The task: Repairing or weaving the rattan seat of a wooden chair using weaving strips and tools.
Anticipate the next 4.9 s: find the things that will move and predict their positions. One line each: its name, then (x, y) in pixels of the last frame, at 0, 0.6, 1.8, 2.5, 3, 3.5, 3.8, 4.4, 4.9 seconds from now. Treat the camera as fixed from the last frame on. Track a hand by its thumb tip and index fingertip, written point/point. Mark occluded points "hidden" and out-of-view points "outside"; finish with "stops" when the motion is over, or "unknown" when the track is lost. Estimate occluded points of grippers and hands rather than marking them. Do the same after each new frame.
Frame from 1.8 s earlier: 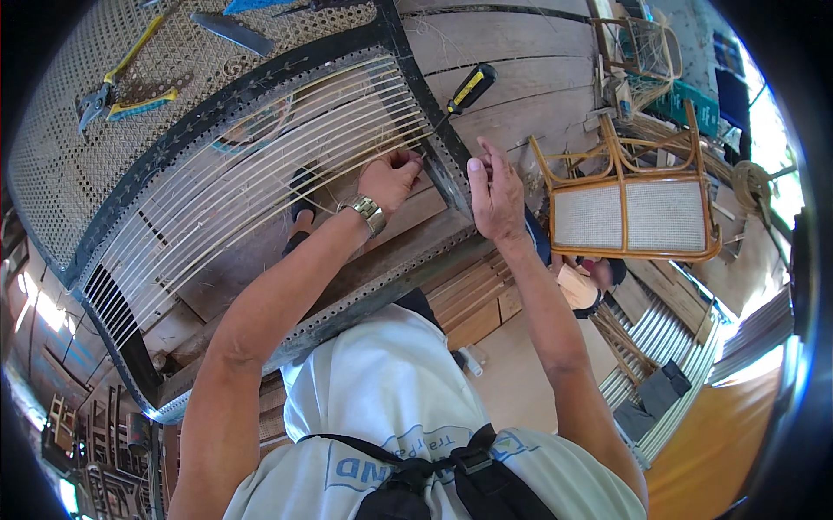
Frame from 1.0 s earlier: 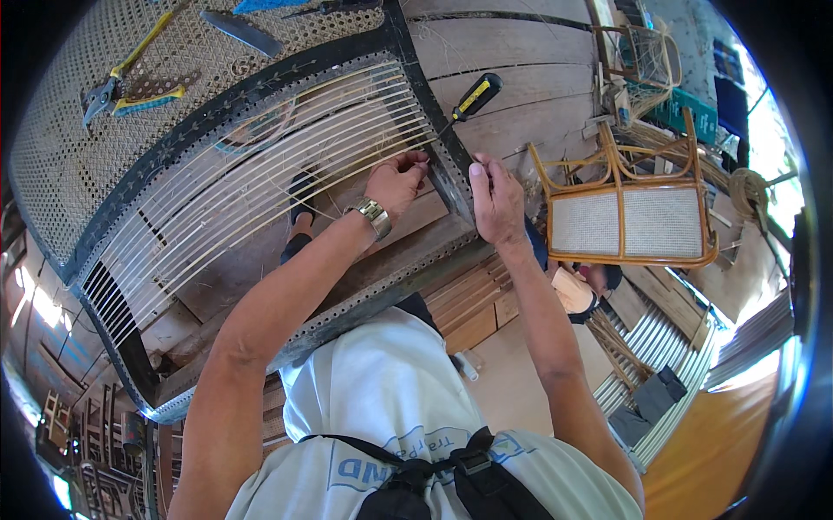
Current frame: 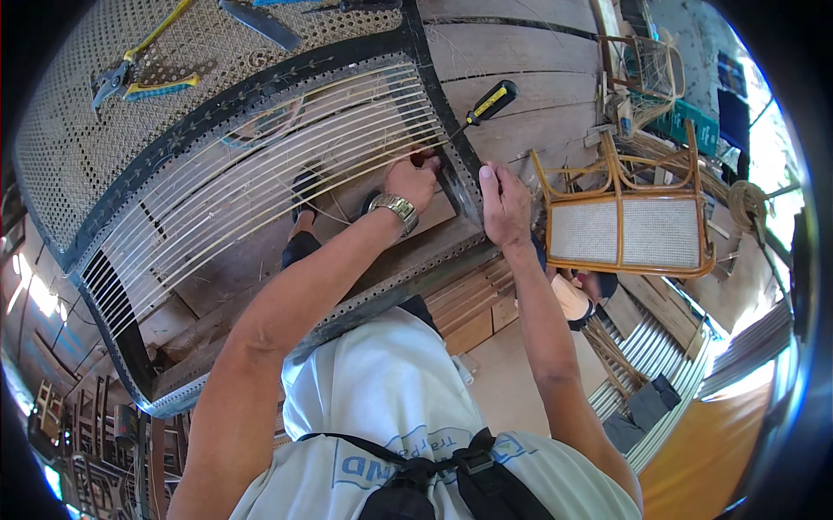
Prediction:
long rattan weaving strip: (341, 208) (352, 189) (425, 146) (554, 95) (457, 118) (448, 102) (490, 103) (488, 70) (487, 103)
left hand: (434, 160)/(431, 159) (431, 167)/(428, 159) (431, 151)/(425, 150) (381, 155)/(378, 147) (332, 161)/(327, 154) (302, 173)/(300, 174) (287, 170)/(286, 175) (291, 171)/(281, 176) (290, 185)/(280, 180)
right hand: (488, 169)/(486, 166) (491, 167)/(487, 165) (452, 147)/(458, 141) (769, 162)/(763, 155) (455, 140)/(463, 129) (444, 132)/(452, 129) (539, 109)/(539, 111) (609, 125)/(599, 111) (531, 88)/(508, 99)

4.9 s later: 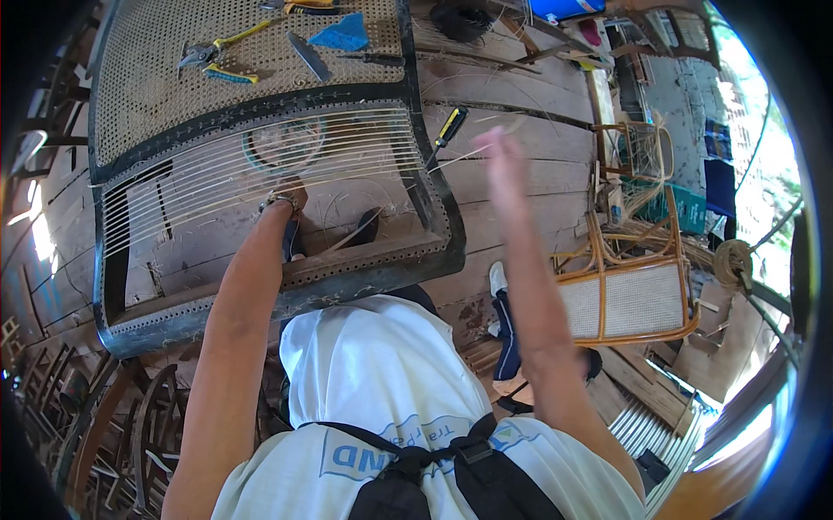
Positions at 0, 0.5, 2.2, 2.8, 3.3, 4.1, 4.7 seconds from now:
long rattan weaving strip: (466, 155) (515, 105) (428, 161) (451, 162) (449, 91) (406, 170) (264, 202)
left hand: (294, 212)/(287, 205) (309, 205)/(302, 202) (405, 187)/(409, 181) (419, 197)/(419, 190) (428, 182)/(418, 178) (369, 158)/(388, 170) (108, 240)/(114, 240)
right hand: (495, 130)/(479, 143) (588, 139)/(581, 129) (415, 175)/(423, 172) (453, 155)/(457, 164) (447, 123)/(456, 124) (454, 127)/(466, 110) (435, 151)/(433, 143)

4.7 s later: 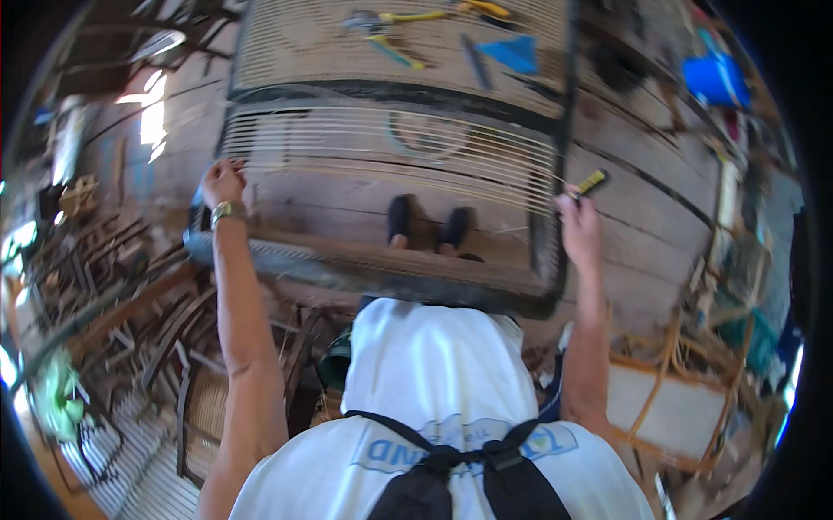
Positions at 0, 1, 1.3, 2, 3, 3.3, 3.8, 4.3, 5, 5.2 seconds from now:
black and yellow screwdriver: (587, 186) (643, 138) (611, 207) (603, 195) (586, 194) stops
long rattan weaving strip: (391, 179) (372, 188) (389, 176) (383, 173) (303, 177) (272, 183) (246, 200) (213, 190) (223, 142) (193, 165)
left hand: (225, 157)/(230, 159) (199, 170)/(198, 167) (198, 169)/(194, 172) (198, 167)/(196, 169) (138, 180)/(142, 174) (114, 212)/(112, 202) (167, 216)/(165, 202) (109, 225)/(111, 225) (87, 205)/(91, 201) (86, 177)/(87, 168)
right hand: (564, 199)/(565, 190) (620, 158)/(619, 158) (584, 202)/(582, 205) (572, 196)/(579, 202) (441, 178)/(454, 170) (315, 185)/(327, 188) (303, 196)/(317, 198) (288, 183)/(302, 187) (432, 169)/(438, 171) (400, 218)/(413, 215)

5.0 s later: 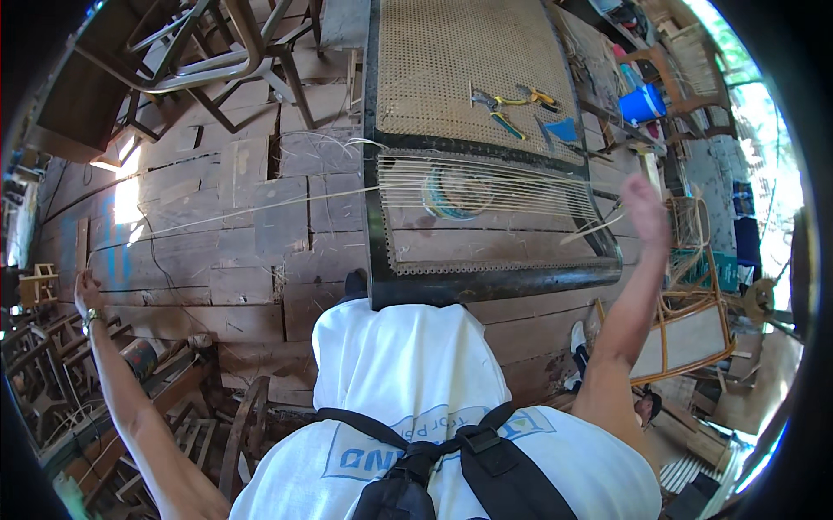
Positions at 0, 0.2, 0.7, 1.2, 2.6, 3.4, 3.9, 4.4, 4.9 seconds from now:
long rattan weaving strip: (273, 205) (266, 220) (436, 152) (498, 160) (525, 95) (370, 212) (363, 219) (419, 206) (421, 206)
left hand: (85, 266)/(89, 263) (103, 211)/(103, 200) (380, 155)/(393, 141) (285, 201)/(287, 194) (360, 183)/(358, 176) (355, 202)/(349, 195) (348, 206)/(341, 201) (335, 193)/(328, 186) (337, 189)/(328, 182)
right hand: (620, 189)/(622, 190) (552, 235)/(556, 232) (482, 171)/(471, 160) (612, 169)/(606, 169) (661, 173)/(656, 166) (480, 209)/(478, 205) (479, 205)/(477, 202) (472, 209)/(473, 205) (475, 213)/(472, 208)

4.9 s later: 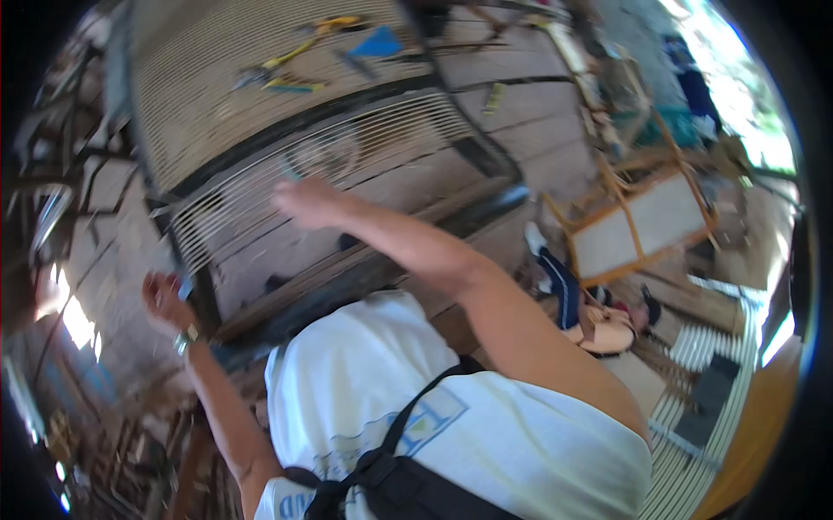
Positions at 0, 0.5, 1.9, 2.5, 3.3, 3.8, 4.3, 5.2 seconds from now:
long rattan weaving strip: (234, 239) (169, 282) (221, 314) (231, 252) (234, 248) (233, 242) (231, 246) (228, 249)
left hand: (159, 274)/(152, 271) (161, 279)/(155, 276) (199, 314)/(199, 309) (168, 277)/(165, 276) (169, 276)/(167, 275) (174, 274)/(172, 271) (178, 277)/(176, 275) (181, 279)/(180, 275)
right hand: (295, 210)/(290, 206) (284, 205)/(288, 196) (206, 292)/(215, 293) (230, 295)/(235, 291) (222, 281)/(224, 282) (217, 277)/(212, 280) (218, 282)/(210, 285) (214, 269)/(207, 276)

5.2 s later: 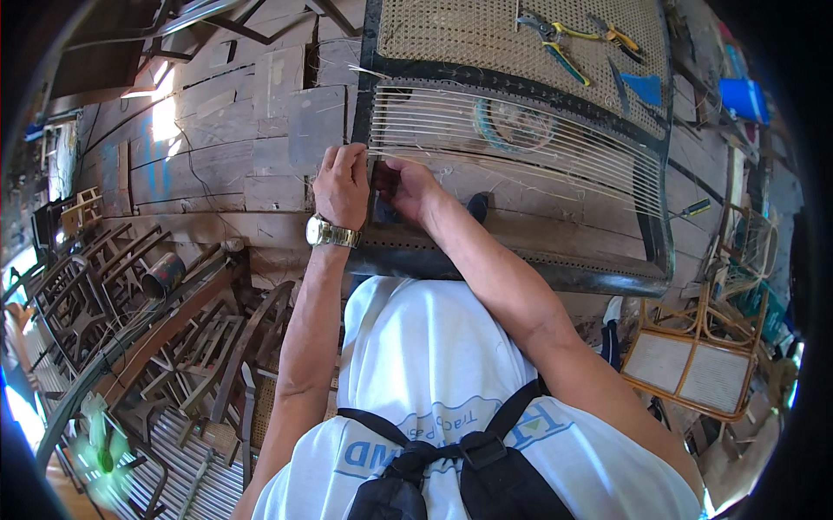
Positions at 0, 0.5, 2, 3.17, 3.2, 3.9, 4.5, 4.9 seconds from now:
long rattan weaving strip: (423, 155) (424, 155) (447, 138) (414, 179) (412, 178) (408, 179) (416, 166) (402, 186)
right hand: (385, 160)/(375, 162) (383, 160)/(373, 163) (437, 215)/(418, 188) (410, 192)/(410, 185) (401, 194)/(400, 188) (406, 182)/(406, 185) (410, 179)/(408, 181) (415, 197)/(416, 194)

